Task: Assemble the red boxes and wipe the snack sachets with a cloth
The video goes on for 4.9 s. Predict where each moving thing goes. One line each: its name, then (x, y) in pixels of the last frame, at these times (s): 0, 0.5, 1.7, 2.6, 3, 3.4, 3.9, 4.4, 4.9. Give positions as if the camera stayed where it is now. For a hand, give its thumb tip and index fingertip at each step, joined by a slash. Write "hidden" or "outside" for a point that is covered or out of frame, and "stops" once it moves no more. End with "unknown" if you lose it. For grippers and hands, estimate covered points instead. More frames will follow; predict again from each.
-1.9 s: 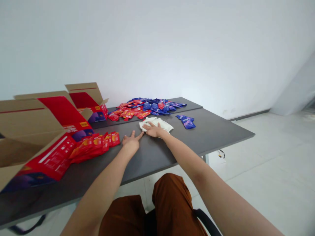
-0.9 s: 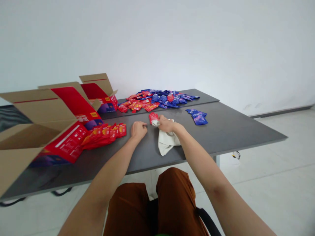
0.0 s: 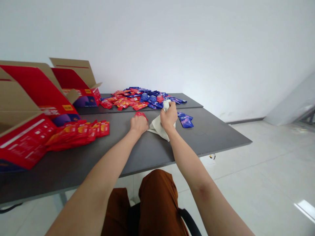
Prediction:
red snack sachet: (140, 116) (137, 111) (107, 138) hidden hidden hidden hidden hidden hidden
left hand: (147, 121)/(143, 121) (136, 116)/(133, 113) (100, 148)/(101, 147) (69, 126)/(61, 126) (95, 131)/(89, 132) (106, 132)/(108, 126) (107, 132)/(104, 129) (110, 130)/(110, 129) (133, 121)/(132, 119)
right hand: (166, 109)/(168, 103) (166, 110)/(167, 105) (162, 116)/(162, 110) (162, 117)/(162, 112) (161, 117)/(162, 111) (161, 117)/(161, 112) (160, 118)/(160, 113) (159, 120)/(161, 115) (160, 112)/(162, 113)

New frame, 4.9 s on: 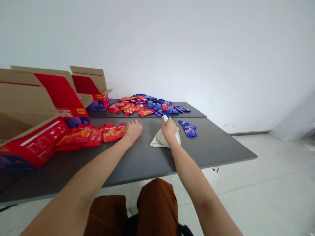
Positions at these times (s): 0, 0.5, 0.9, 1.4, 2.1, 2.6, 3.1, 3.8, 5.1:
red snack sachet: (145, 113) (146, 111) (148, 118) (151, 133) (147, 137) stops
left hand: (138, 127)/(138, 126) (145, 117)/(141, 111) (147, 122)/(142, 117) (152, 138)/(151, 133) (153, 139)/(148, 133) (152, 139)/(148, 135) (152, 139)/(147, 132) stops
right hand: (165, 121)/(167, 121) (164, 118)/(164, 117) (159, 120)/(160, 119) (159, 124)/(162, 125) (152, 131)/(149, 129) (156, 136)/(148, 132) (154, 131)/(154, 126) (153, 135)/(147, 129) (154, 134)/(149, 131)

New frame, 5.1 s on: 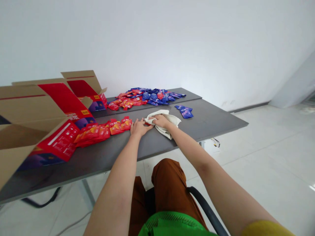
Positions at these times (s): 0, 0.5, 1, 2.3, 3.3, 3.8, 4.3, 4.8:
white cloth: (165, 123) (164, 122) (164, 122) (161, 122) (166, 118) (166, 119) (162, 121) (158, 123)
left hand: (154, 126)/(147, 120) (154, 126)/(148, 122) (154, 126)/(148, 121) (142, 119)/(143, 120) stops
right hand: (154, 121)/(150, 119) (152, 123)/(148, 120) (154, 124)/(148, 120) (154, 115)/(151, 113) (151, 123)/(150, 116) (151, 123)/(150, 115) (148, 127)/(146, 118) (145, 133)/(141, 121)

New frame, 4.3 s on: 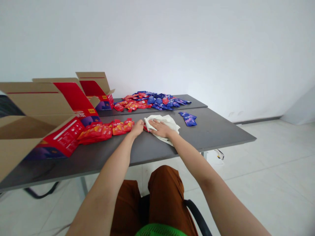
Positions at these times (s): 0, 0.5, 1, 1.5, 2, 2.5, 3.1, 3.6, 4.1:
white cloth: (163, 127) (160, 128) (159, 128) (170, 125) (169, 125) (170, 126) (170, 126) (169, 126) (167, 128)
red snack sachet: (146, 128) (145, 128) (144, 128) (143, 128) (86, 145) (78, 159) (76, 156) stops
left hand: (145, 124)/(145, 125) (145, 123)/(145, 124) (145, 123)/(145, 124) (134, 127)/(135, 129) (74, 153)/(72, 151) (84, 169)/(87, 169) (97, 161)/(89, 166) (141, 127)/(137, 124) (139, 112)/(133, 108)
right hand: (150, 131)/(148, 122) (146, 137)/(143, 124) (147, 138)/(145, 123) (158, 128)/(156, 122) (158, 128)/(156, 122) (158, 127)/(156, 122) (158, 128)/(156, 123) (159, 128)/(156, 122) (155, 130)/(153, 122)

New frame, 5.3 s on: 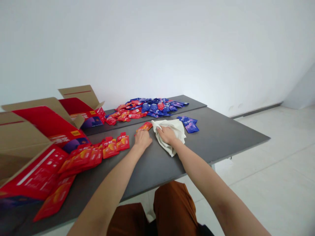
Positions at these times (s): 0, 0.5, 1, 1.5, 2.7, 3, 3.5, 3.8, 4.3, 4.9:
white cloth: (170, 133) (163, 138) (161, 142) (161, 138) (160, 139) (157, 144) (164, 140) (155, 145) (165, 139) (155, 145)
red snack sachet: (146, 127) (143, 148) (142, 148) (143, 146) stops
left hand: (147, 136)/(145, 133) (147, 160)/(146, 147) (134, 160)/(138, 149) (136, 159)/(139, 150) stops
right hand: (157, 127)/(158, 129) (145, 143)/(144, 135) (143, 147)/(141, 137) (144, 139)/(144, 135) (144, 144)/(142, 136) (140, 151)/(135, 143) (144, 145)/(146, 135) (137, 152)/(134, 144) (146, 140)/(146, 134) (137, 152)/(135, 144)

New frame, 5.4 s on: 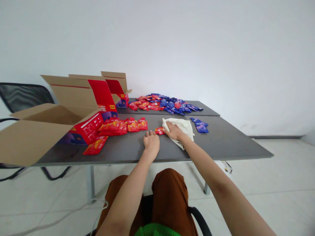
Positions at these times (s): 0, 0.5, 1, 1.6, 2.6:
white cloth: (179, 130) (170, 132) (174, 131) (178, 129) (180, 127)
right hand: (163, 130)/(165, 123) (157, 133)/(155, 126) (159, 132)/(157, 126) (165, 126)/(163, 122) (169, 126)/(168, 122)

